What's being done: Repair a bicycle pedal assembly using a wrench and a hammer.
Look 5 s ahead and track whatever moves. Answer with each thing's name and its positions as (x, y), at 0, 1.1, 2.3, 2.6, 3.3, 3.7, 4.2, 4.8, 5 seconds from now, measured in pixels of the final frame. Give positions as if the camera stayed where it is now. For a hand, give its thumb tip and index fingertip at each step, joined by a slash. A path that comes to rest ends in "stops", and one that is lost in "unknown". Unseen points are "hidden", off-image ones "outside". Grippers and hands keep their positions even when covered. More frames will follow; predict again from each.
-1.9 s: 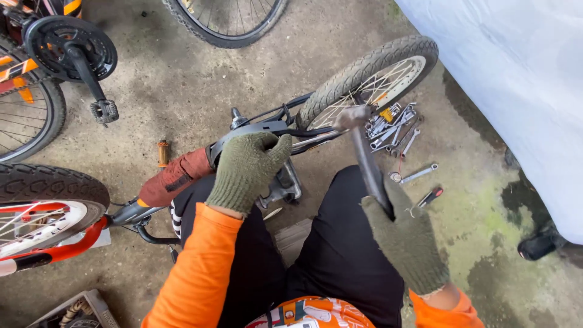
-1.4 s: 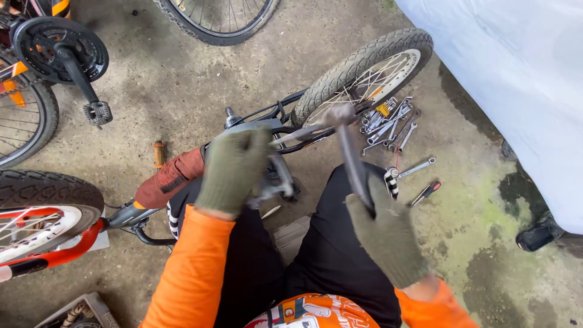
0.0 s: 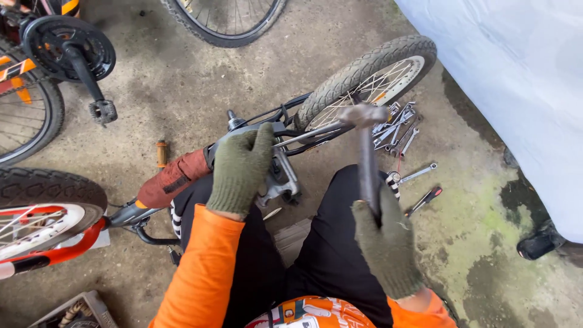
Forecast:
ball-peen hammer: (366, 149) (357, 156) (352, 187) (357, 142) (366, 111) (370, 104) (364, 109) (359, 108) (359, 106)
long silver wrench: (308, 135) (310, 147) (304, 142) (294, 129) (302, 138) (309, 136) (312, 143) (307, 148) (307, 150)
silver metal pedal: (280, 180) (282, 184) (265, 186) (260, 184) (274, 183) (269, 187) (253, 180) stops
left hand: (270, 131)/(271, 144) (274, 134)/(279, 152) (244, 137)/(267, 146) (237, 139)/(257, 148) (279, 183)/(254, 140) (275, 185)/(258, 147) (235, 157)/(233, 145) (242, 158)/(240, 141) (231, 160)/(232, 136)
right hand: (362, 209)/(369, 184) (358, 209)/(365, 202) (344, 230)/(359, 211) (320, 167)/(335, 166) (314, 132)/(334, 123) (324, 125)/(334, 117) (327, 132)/(337, 124) (319, 137)/(327, 137) (318, 141)/(326, 138)

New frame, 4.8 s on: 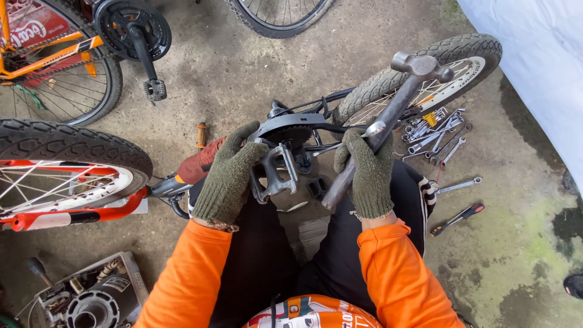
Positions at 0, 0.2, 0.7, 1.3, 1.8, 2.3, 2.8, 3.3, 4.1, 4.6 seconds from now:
ball-peen hammer: (395, 108) (395, 106) (424, 99) (396, 84) (393, 84) (372, 93) (364, 96) (381, 96) (373, 112) (420, 136)
long silver wrench: (335, 145) (335, 147) (361, 142) (350, 113) (348, 116) (332, 121) (322, 121) (329, 120) (342, 119) (350, 125)
silver metal pedal: (274, 171) (274, 171) (283, 167) (302, 167) (302, 167) (291, 170) (284, 170) (289, 164) (301, 186) (301, 186)
left hand: (269, 149)/(269, 131) (258, 149)/(262, 125) (264, 153)/(261, 127) (292, 167)/(284, 133) (294, 166)/(287, 133) (283, 166)/(280, 133) (269, 157)/(269, 130) (275, 156)/(273, 132) (313, 148)/(328, 111) (308, 134)/(328, 118)
right hand: (349, 135)/(357, 136) (347, 139)/(356, 137) (382, 131)/(390, 127) (397, 94)/(390, 87) (392, 96)/(386, 84) (368, 101)/(361, 91) (358, 104)/(349, 97) (365, 107)/(361, 103) (356, 120)/(349, 113) (383, 159)/(394, 151)

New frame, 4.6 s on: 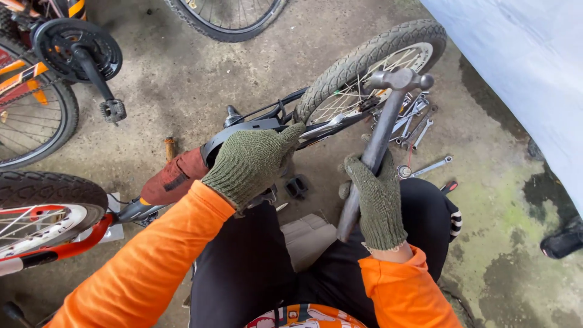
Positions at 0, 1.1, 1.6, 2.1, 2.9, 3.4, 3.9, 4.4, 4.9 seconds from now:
ball-peen hammer: (383, 130) (380, 187) (411, 218) (408, 187) (336, 173) (412, 155) (424, 136) (436, 131) (402, 144)
long silver wrench: (314, 128) (305, 139) (310, 137) (310, 138) (303, 142) (304, 140) stops
left hand: (274, 141)/(292, 122) (289, 146)/(279, 150) (277, 157)/(308, 124) (279, 151)/(295, 135) (295, 150)/(276, 153) (297, 148)/(282, 149) (295, 149)/(287, 140) (297, 149)/(298, 116) (294, 150)/(293, 117)
right hand: (350, 158)/(361, 148) (354, 225)/(371, 204) (377, 245)/(390, 231) (389, 231)/(403, 197) (335, 213)/(353, 184) (368, 214)/(389, 187) (390, 213)/(422, 175) (400, 212)/(424, 168) (387, 217)/(411, 178)

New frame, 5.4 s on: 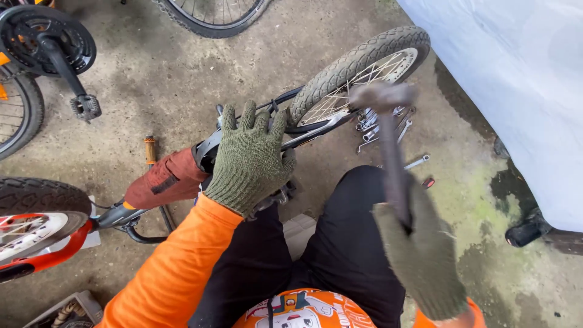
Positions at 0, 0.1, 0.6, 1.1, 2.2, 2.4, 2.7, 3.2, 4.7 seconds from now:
ball-peen hammer: (390, 144) (432, 137) (430, 132) (407, 132) (399, 140) (322, 162) (345, 149) (310, 165) (355, 167)
long silver wrench: (302, 137) (301, 139) (300, 136) (299, 135) (302, 141) (297, 141) (300, 142) (293, 145) (294, 142)
left hand: (290, 152)/(278, 109) (286, 151)/(277, 109) (283, 148)/(284, 130) (281, 149)/(280, 135) (281, 154)/(277, 151) (286, 155)/(273, 155) (276, 149)/(264, 160) (273, 161)/(279, 123) (280, 155)/(277, 123)
right hand: (379, 214)/(400, 174) (389, 212)/(405, 176) (389, 212)/(402, 184) (378, 209)/(394, 173) (358, 199)/(376, 175) (316, 202)/(337, 183) (327, 191)/(346, 178) (314, 215)/(327, 187) (359, 230)/(369, 207)

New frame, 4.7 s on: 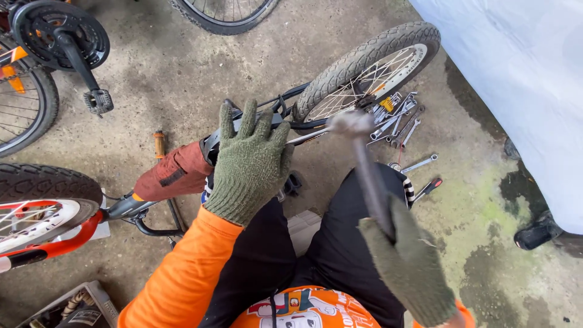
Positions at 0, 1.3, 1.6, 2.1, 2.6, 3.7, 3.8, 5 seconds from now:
ball-peen hammer: (364, 164) (450, 137) (350, 164) (471, 152) (380, 151) (346, 176) (367, 164) (404, 147)
left hand: (290, 149)/(287, 117) (294, 146)/(289, 133) (295, 146)/(289, 132) (287, 151)/(278, 153) (277, 152)/(272, 145) (278, 151)/(275, 142) (277, 152)/(274, 143) (278, 148)/(275, 150)
right hand: (366, 227)/(377, 204) (409, 209)/(423, 183) (353, 212)/(364, 200) (405, 213)/(417, 189) (368, 220)/(385, 195) (354, 233)/(363, 205) (370, 231)/(384, 198) (388, 218)/(403, 200)

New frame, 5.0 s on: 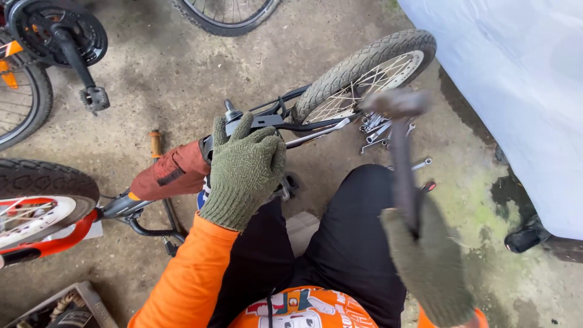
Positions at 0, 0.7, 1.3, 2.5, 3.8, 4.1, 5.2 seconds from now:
ball-peen hammer: (402, 150) (480, 129) (427, 145) (430, 137) (368, 82) (366, 77) (425, 134)
long silver wrench: (308, 137) (307, 138) (312, 136) (313, 149) (300, 141) (306, 137) (316, 127)
silver metal pedal: (280, 189) (280, 189) (280, 189) (280, 189) (267, 180) hidden hidden
left hand: (280, 150)/(277, 151) (280, 148)/(275, 151) (284, 143)/(280, 150) (282, 145)/(280, 147) (291, 186)/(243, 141) (301, 166)/(287, 125) (307, 138)/(293, 139)
right hand: (386, 220)/(400, 202) (427, 208)/(427, 203) (398, 215)/(403, 193) (402, 189)/(405, 181) (337, 120)/(347, 113) (332, 118)/(342, 110) (394, 197)/(404, 173)

